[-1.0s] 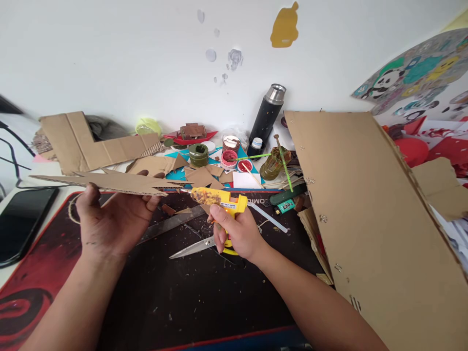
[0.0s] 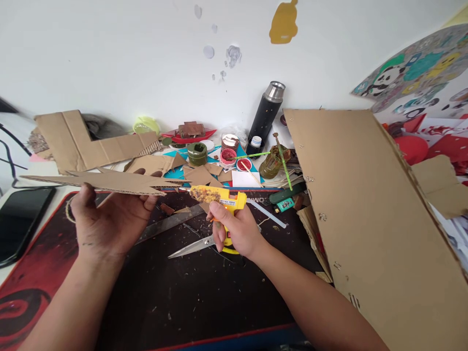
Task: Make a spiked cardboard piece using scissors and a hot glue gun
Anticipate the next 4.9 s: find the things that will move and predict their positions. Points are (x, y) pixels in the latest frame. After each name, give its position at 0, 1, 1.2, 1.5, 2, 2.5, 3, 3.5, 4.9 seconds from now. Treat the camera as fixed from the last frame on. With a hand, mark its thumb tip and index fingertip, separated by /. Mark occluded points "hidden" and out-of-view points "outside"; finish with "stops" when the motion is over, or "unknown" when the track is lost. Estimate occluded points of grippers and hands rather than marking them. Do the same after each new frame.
right hand: (210, 201)/(209, 221) (215, 193)/(211, 216) stops

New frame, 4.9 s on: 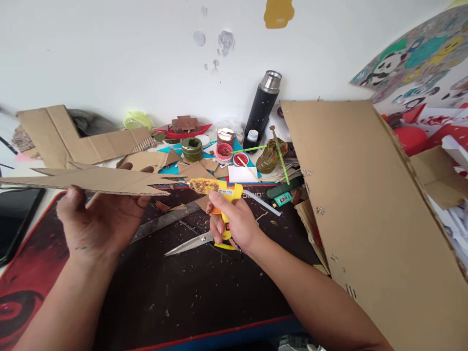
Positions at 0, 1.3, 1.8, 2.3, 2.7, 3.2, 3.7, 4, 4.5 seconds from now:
spiked cardboard cutout: (104, 180) (104, 179) (104, 179) (104, 179) (104, 179) (105, 178) (104, 179) (105, 179) (64, 177)
yellow hot glue gun: (219, 191) (219, 192) (219, 192) (220, 191) (220, 191) (220, 192) (220, 191) (220, 192) (185, 232)
left hand: (67, 184)/(100, 165) (72, 182)/(110, 166) (73, 183)/(104, 164) (68, 182)/(105, 169) (70, 182)/(104, 169) (74, 182)/(107, 169) (73, 182)/(106, 168) (76, 181)/(110, 170) (25, 183)/(80, 162)
right hand: (209, 188)/(208, 212) (208, 190)/(210, 214) (207, 189)/(212, 215) (208, 189)/(212, 215) (207, 190)/(212, 215) (207, 190)/(211, 215) (208, 189)/(211, 212) (208, 188)/(210, 213) (171, 252)/(190, 239)

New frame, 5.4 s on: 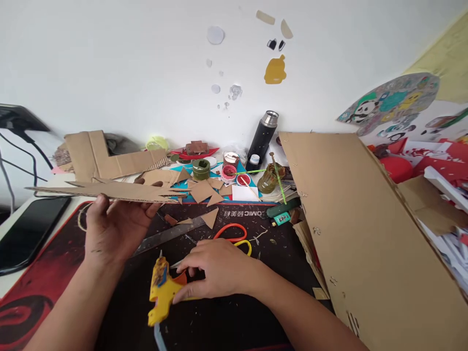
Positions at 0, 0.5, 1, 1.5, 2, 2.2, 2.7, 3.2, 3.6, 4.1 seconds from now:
spiked cardboard cutout: (117, 190) (140, 195) (157, 199) (157, 200) (157, 199) (157, 199) (156, 199) (143, 195) (144, 195) (141, 200)
left hand: (104, 194)/(126, 179) (128, 197)/(152, 183) (147, 200)/(159, 185) (149, 201)/(158, 178) (150, 200)/(154, 186) (150, 201)/(156, 186) (147, 200)/(155, 187) (133, 197)/(151, 185) (134, 197)/(158, 185) (130, 202)/(151, 183)
right hand: (169, 303)/(178, 275) (196, 229)/(203, 217) (205, 221)/(207, 215) (206, 220)/(207, 218) (205, 220)/(205, 218) (206, 220)/(205, 219) (207, 220)/(206, 218) (205, 223)/(204, 222) (200, 227)/(199, 235) (204, 217)/(197, 234)

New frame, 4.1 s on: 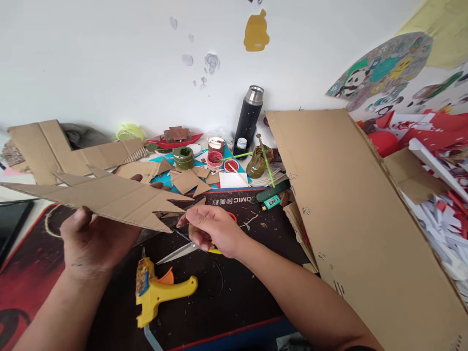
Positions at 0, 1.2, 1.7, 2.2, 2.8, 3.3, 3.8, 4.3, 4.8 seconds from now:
spiked cardboard cutout: (106, 197) (117, 198) (118, 198) (119, 198) stops
left hand: (87, 201)/(118, 177) (98, 207)/(112, 172) (100, 206)/(112, 170) (102, 206)/(113, 168) (103, 205)/(118, 172) (105, 205)/(117, 169) (107, 205)/(119, 173) (109, 203)/(119, 169) (108, 202)/(124, 178)
right hand: (185, 210)/(182, 227) (185, 208)/(190, 226) stops

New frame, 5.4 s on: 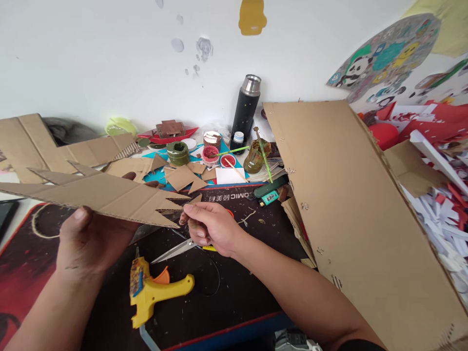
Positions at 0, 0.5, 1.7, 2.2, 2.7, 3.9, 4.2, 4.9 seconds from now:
spiked cardboard cutout: (107, 195) (103, 193) (108, 194) (107, 194) (102, 192) (107, 192) (100, 191) (87, 189)
left hand: (91, 202)/(115, 177) (84, 200)/(111, 178) (92, 199)/(122, 175) (94, 197)/(121, 176) (83, 195)/(110, 178) (92, 198)/(116, 177) (80, 194)/(103, 178) (75, 185)/(103, 177)
right hand: (180, 204)/(184, 222) (180, 204)/(184, 222) (181, 209)/(184, 212) (183, 209)/(183, 215) (181, 209)/(182, 211) (184, 209)/(178, 214) (187, 209)/(186, 219) (177, 233)/(175, 233)

